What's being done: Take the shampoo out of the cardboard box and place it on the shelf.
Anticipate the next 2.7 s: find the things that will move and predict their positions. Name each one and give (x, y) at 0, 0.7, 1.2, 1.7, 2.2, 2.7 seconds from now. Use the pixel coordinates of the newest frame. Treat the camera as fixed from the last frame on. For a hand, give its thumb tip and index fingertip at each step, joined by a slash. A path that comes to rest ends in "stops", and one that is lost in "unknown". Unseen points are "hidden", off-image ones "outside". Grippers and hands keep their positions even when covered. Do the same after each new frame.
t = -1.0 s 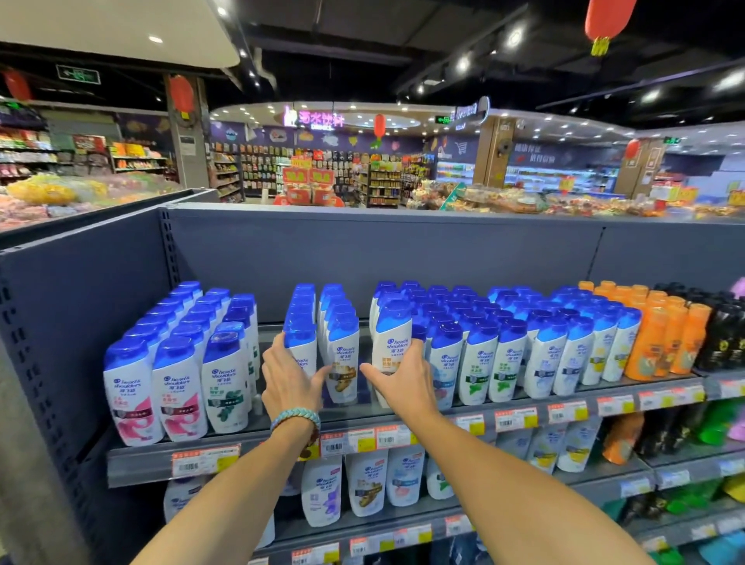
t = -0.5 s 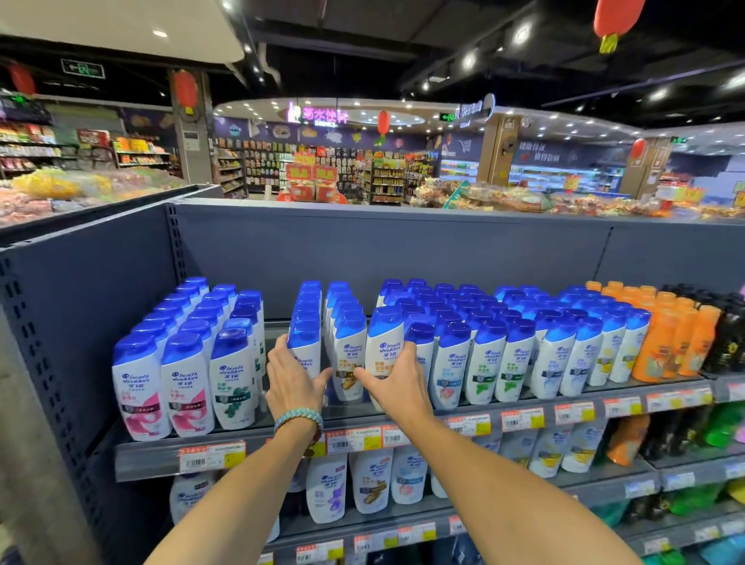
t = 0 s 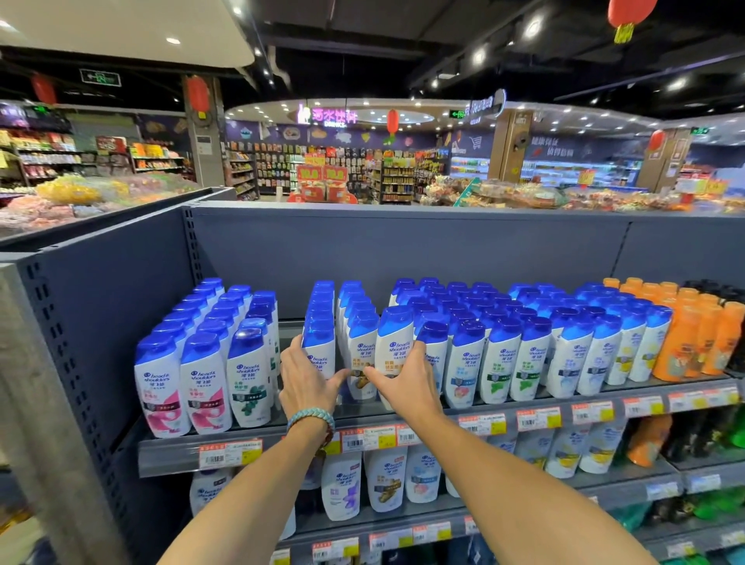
white shampoo bottle with blue cap and ginger label: (393, 353) (382, 357) (376, 361) (370, 367) stops
left hand: (351, 369)/(302, 338) (343, 410)/(284, 353) (343, 432)/(288, 374) (338, 437)/(293, 379) stops
right hand: (365, 366)/(401, 348) (352, 370)/(387, 355) (348, 375)/(383, 360) (343, 380)/(381, 361) (339, 380)/(380, 356) (336, 383)/(377, 360)

